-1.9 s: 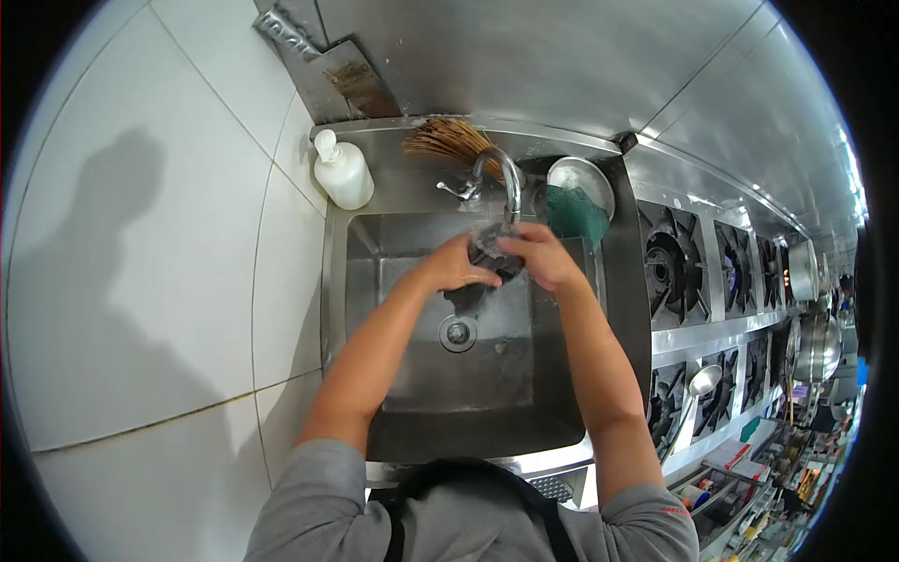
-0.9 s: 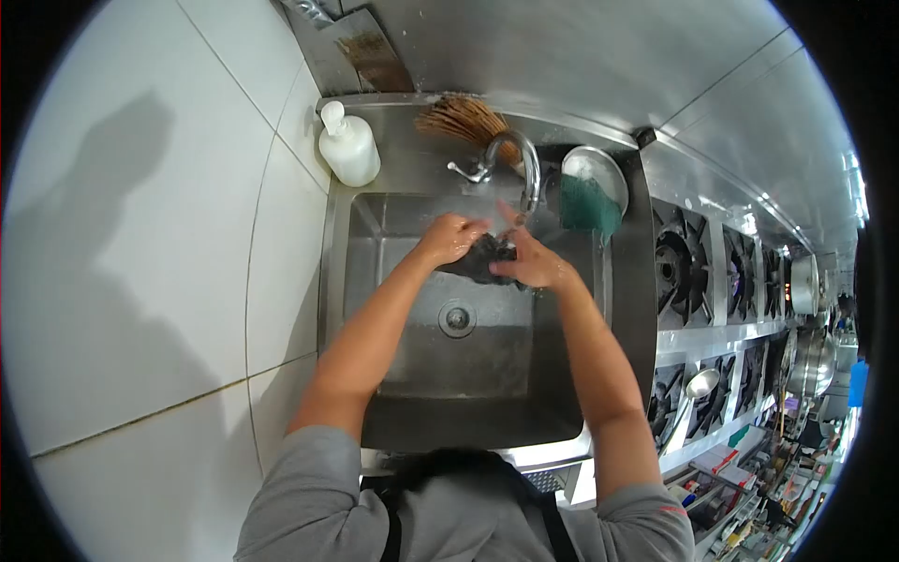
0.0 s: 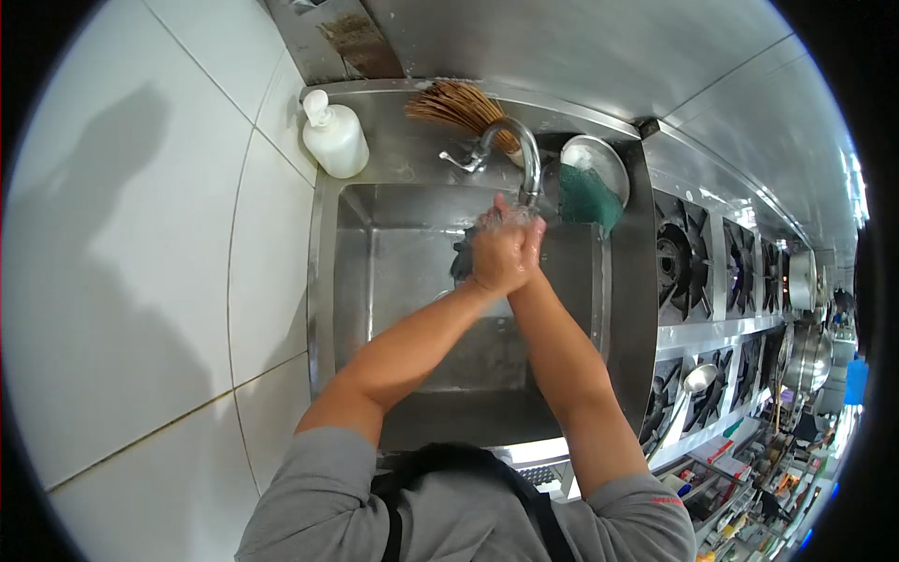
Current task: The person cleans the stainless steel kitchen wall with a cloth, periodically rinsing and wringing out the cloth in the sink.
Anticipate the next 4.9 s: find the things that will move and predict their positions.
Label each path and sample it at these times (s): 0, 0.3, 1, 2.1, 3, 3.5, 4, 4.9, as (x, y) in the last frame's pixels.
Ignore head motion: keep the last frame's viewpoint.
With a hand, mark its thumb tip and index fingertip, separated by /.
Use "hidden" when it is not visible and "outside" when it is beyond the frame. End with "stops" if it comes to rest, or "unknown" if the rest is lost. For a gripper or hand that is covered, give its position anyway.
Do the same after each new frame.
gray cleaning cloth: (465, 254) (488, 263) (436, 249) (435, 253) (494, 270) (465, 232) (488, 242) (492, 321)
chrome faucet lever: (451, 160) (451, 160) (451, 160) (451, 160) (451, 160) (451, 160) (452, 158) (480, 178)
left hand: (529, 203)/(509, 220) (498, 187)/(474, 204) (520, 223)/(504, 237) (519, 223)/(510, 229) (512, 237)/(509, 218) (456, 215)/(438, 221) (465, 171)/(456, 154) (495, 300)/(520, 273)
right hand: (510, 197)/(491, 198) (498, 227)/(497, 224) (495, 204)/(475, 200) (518, 237)/(497, 217) (511, 232)/(504, 212) (477, 232)/(481, 219) (499, 237)/(490, 217) (552, 354)/(540, 313)

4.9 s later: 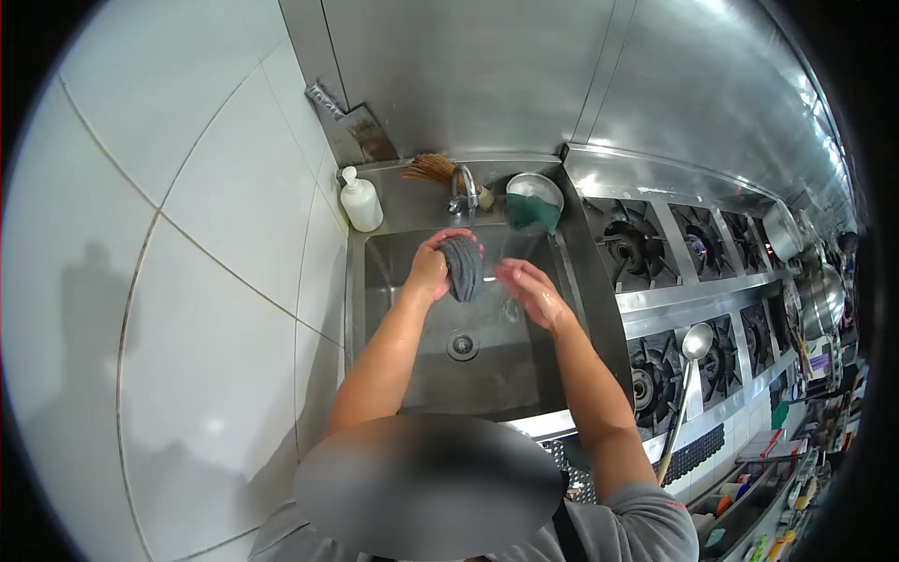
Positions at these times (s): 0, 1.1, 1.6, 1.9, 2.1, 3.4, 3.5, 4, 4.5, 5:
gray cleaning cloth: (461, 266) (474, 333) (477, 344) (480, 357) (479, 350) (496, 365) (500, 353) (532, 381) (527, 332) (511, 374)
left hand: (460, 252)/(468, 230) (467, 347)/(461, 336) (470, 335)/(470, 326) (472, 365)/(476, 362) (478, 360)/(482, 348) (501, 377)/(499, 374) (503, 364)/(500, 359) (517, 343)/(525, 336) (532, 343)/(524, 334) (501, 388)/(496, 383)
right hand: (506, 282)/(495, 264) (479, 340)/(483, 327) (482, 350)/(486, 345) (489, 358)/(486, 342) (487, 351)/(490, 341) (506, 371)/(502, 355) (505, 360)/(504, 348) (515, 375)/(532, 371) (538, 341)/(536, 326) (520, 389)/(516, 376)

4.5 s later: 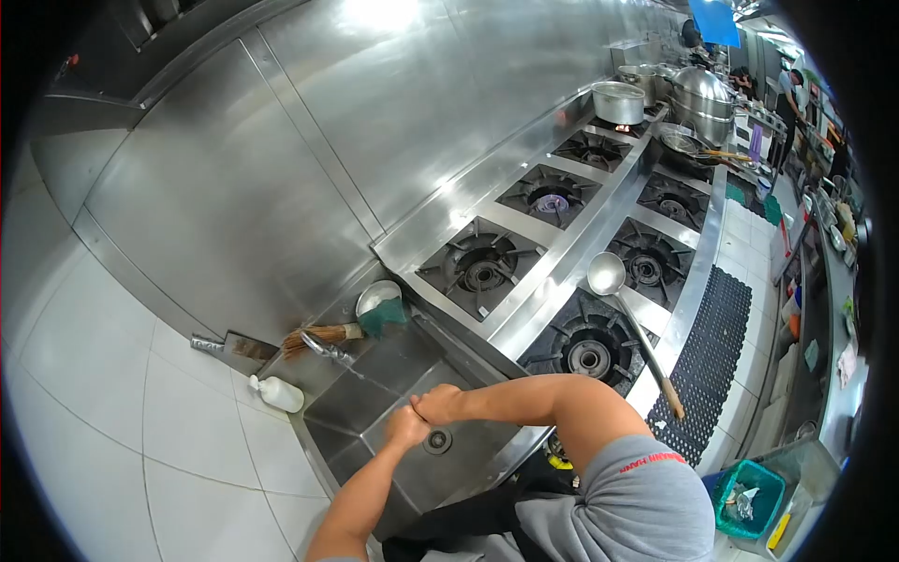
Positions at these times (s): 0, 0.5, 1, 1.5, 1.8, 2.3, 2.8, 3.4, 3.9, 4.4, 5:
gray cleaning cloth: (416, 409) (436, 444) (444, 454) (420, 425) (443, 457) (442, 451) (367, 443) (409, 528) (399, 555) outside (520, 534)
left hand: (426, 414)/(418, 411) (440, 458)/(437, 457) (414, 436)/(407, 435) (415, 424)/(412, 419) (448, 458)/(443, 457) (447, 450)/(445, 448) (387, 446)/(385, 454) (401, 534)/(414, 537) outside/(379, 547) outside/(445, 546) outside
right hand: (426, 410)/(422, 399) (446, 451)/(439, 444) (414, 461)/(426, 451) (425, 423)/(419, 406) (448, 450)/(434, 438) (446, 446)/(434, 436) (453, 415)/(439, 402) (411, 512)/(421, 507) (405, 536)/(403, 531) (473, 543)/(478, 535) (508, 502)/(516, 489)

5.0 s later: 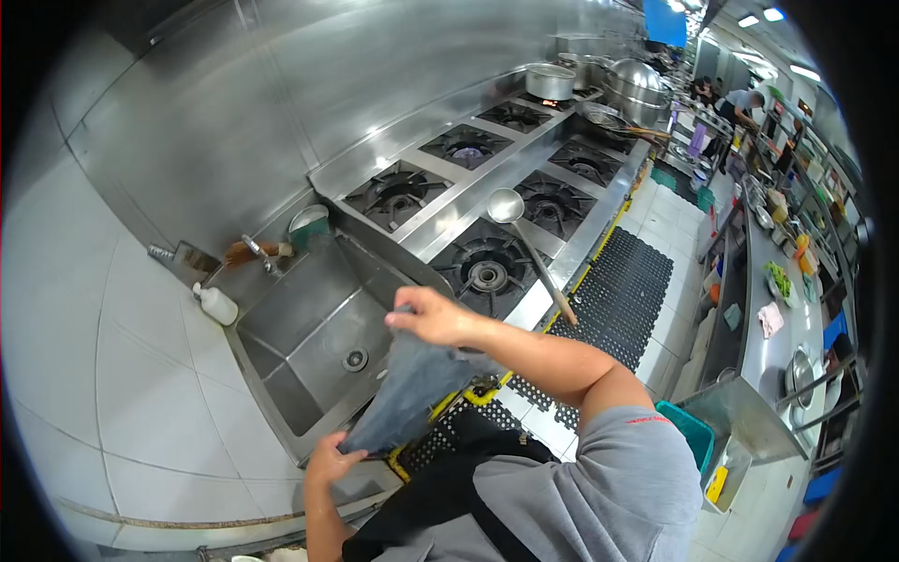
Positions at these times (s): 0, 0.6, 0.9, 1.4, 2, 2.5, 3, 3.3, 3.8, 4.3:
gray cleaning cloth: (410, 382) (418, 440) (396, 434) (327, 368) (177, 94) (255, 216) (138, 156) (161, 197) (129, 199) (279, 35)
left hand: (360, 450)/(355, 438) (372, 465)/(373, 466) (381, 476)/(366, 466) (322, 353)/(330, 370) (254, 355)/(244, 353) (261, 363)/(249, 360) (259, 364)/(248, 361) (260, 368)/(250, 365) (260, 368)/(251, 364) (267, 368)/(258, 365)
right hand: (388, 319)/(397, 313) (444, 386)/(448, 377) (430, 407)/(424, 394) (330, 363)/(331, 359) (165, 84)/(174, 81) (258, 227)/(243, 234) (128, 173)/(122, 170) (176, 210)/(157, 223) (135, 223)/(119, 216) (261, 34)/(281, 20)

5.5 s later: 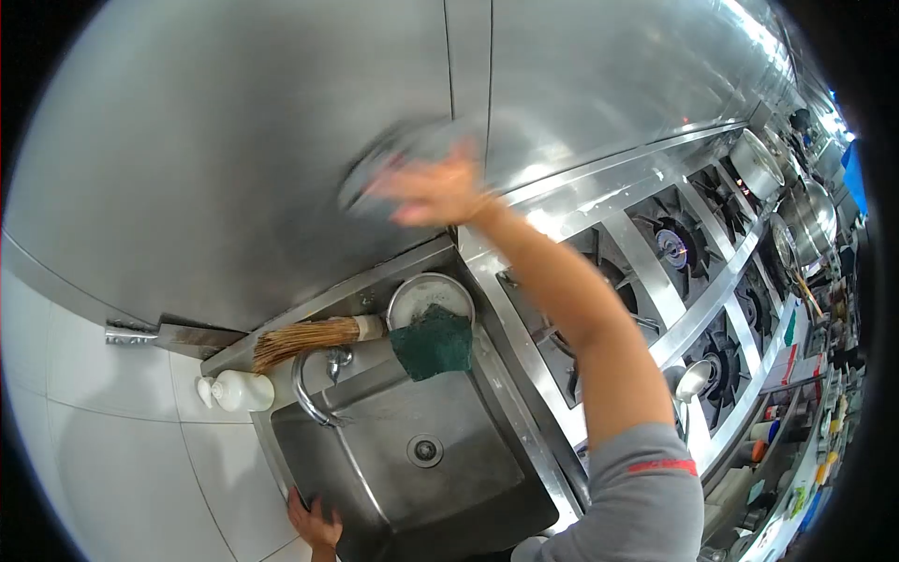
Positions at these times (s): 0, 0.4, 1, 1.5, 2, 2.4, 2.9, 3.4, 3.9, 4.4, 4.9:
gray cleaning cloth: (400, 163) (514, 157) outside hidden outside (736, 558) (785, 460) (797, 373) hidden (575, 112) hidden
left hand: (333, 510)/(318, 499) (334, 512)/(319, 502) (331, 513)/(316, 503) outside/(467, 560) (617, 522)/(599, 512) (614, 511)/(593, 509) (601, 518)/(587, 520) (604, 496)/(585, 506) (587, 488)/(581, 502) (578, 488)/(582, 503) (562, 491)/(566, 509)
right hand: (399, 207)/(376, 180) (538, 136)/(560, 154) outside/(668, 538) unknown

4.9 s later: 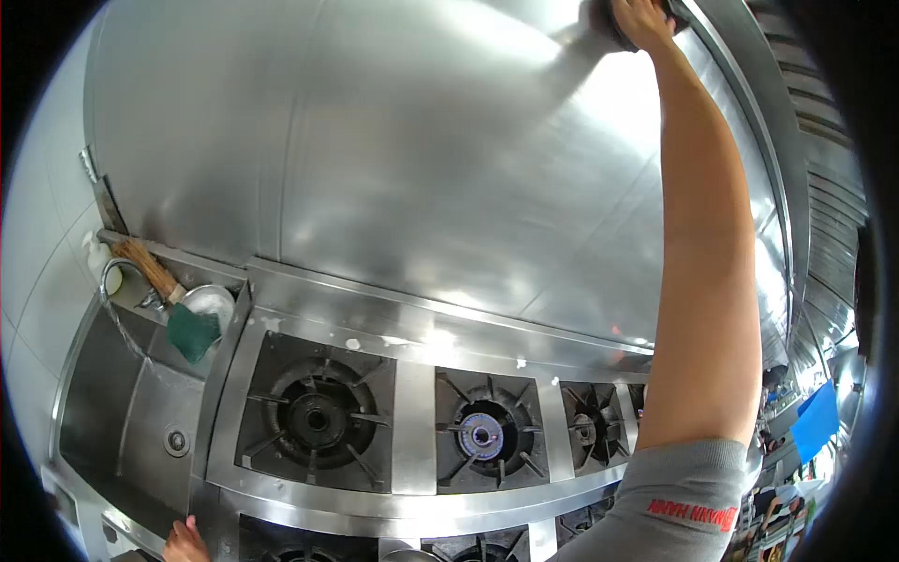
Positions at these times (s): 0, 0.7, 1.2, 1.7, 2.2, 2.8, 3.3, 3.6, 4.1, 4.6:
gray cleaning cloth: (632, 17) (480, 293) (481, 120) (392, 44) outside (403, 1) (685, 136) (529, 302) (706, 199) (652, 220)
left hand: (188, 513)/(183, 532) (186, 512)/(186, 530) (186, 512)/(184, 529) (195, 515)/(189, 526) (196, 515)/(189, 531) (187, 512)/(182, 526) (177, 511)/(173, 523) (186, 510)/(183, 527) (179, 508)/(172, 520) (177, 506)/(169, 518)
right hand: outside (503, 307)/(478, 290) (470, 172)/(445, 141) (400, 90)/(363, 58) outside outside (653, 111)/(675, 103) (526, 331)/(526, 311) (672, 168)/(694, 153) (642, 240)/(650, 220)

